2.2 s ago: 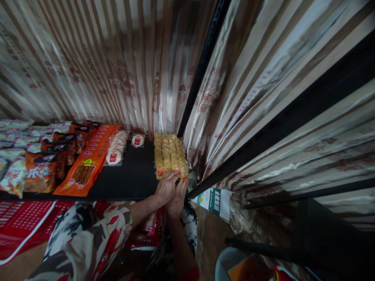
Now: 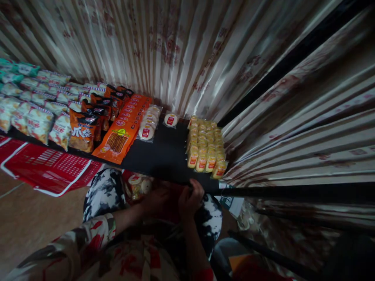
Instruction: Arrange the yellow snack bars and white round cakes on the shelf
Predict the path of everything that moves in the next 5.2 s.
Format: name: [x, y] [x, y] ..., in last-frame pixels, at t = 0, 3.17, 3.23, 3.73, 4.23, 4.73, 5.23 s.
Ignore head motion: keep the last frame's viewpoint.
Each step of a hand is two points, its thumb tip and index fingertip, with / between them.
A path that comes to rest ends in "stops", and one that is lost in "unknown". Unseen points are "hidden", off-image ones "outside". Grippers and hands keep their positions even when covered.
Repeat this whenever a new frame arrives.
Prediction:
left hand: [167, 202]/[173, 197] [142, 188]/[146, 182] [142, 188]/[146, 181] [145, 190]/[148, 185] [145, 188]/[149, 179] [150, 189]/[155, 179] [164, 191]/[168, 183]

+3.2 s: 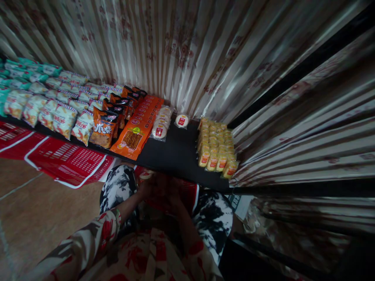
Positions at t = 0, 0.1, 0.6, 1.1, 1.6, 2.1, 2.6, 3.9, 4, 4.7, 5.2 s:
yellow wrapped snack bar: hidden hidden hidden hidden [174, 186] [179, 185] [207, 180] [225, 171] stops
left hand: [153, 186]/[157, 180] [153, 185]/[156, 179] [156, 187]/[159, 183] [157, 186]/[160, 176] [163, 185]/[167, 177] [179, 188]/[182, 181] [200, 183]/[205, 173] [219, 178]/[222, 168] stops

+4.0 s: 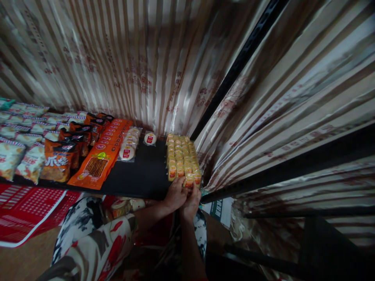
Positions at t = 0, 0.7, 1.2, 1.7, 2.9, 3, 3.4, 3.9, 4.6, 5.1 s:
left hand: [184, 189]/[187, 178] [183, 190]/[187, 180] [184, 191]/[187, 179] [186, 192]/[188, 178] [174, 162]/[170, 155] [174, 163]/[170, 155] [173, 162]/[169, 155] [176, 163]/[171, 153] [170, 147]/[168, 143] [169, 144]/[168, 139]
right hand: [187, 190]/[194, 182] [185, 191]/[191, 184] [185, 192]/[192, 183] [185, 192]/[191, 183] [193, 172]/[200, 165] [193, 172]/[200, 165] [193, 172]/[200, 165] [185, 167]/[191, 160] stops

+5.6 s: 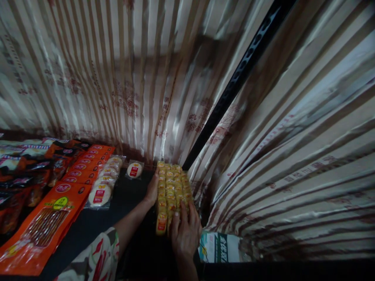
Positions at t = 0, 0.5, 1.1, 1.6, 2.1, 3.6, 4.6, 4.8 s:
left hand: [157, 174]/[160, 168] [156, 172]/[157, 167] [156, 174]/[157, 169] [156, 175]/[157, 168] [150, 191]/[150, 180] [155, 216]/[155, 198] [155, 168]/[158, 163] [155, 169]/[157, 164]
right hand: [176, 214]/[182, 203] [176, 213]/[182, 202] [175, 211]/[181, 201] [175, 212]/[183, 199] [177, 227]/[194, 214] [158, 221]/[178, 207] [158, 216]/[178, 204] [158, 215]/[178, 204]

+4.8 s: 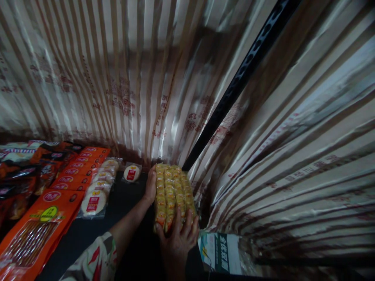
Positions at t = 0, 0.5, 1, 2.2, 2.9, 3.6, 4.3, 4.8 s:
left hand: [154, 172]/[156, 167] [156, 174]/[158, 167] [156, 174]/[159, 168] [173, 173]/[176, 169] [178, 174]/[177, 169] [186, 177]/[186, 168] [180, 174]/[177, 164] [170, 173]/[168, 165]

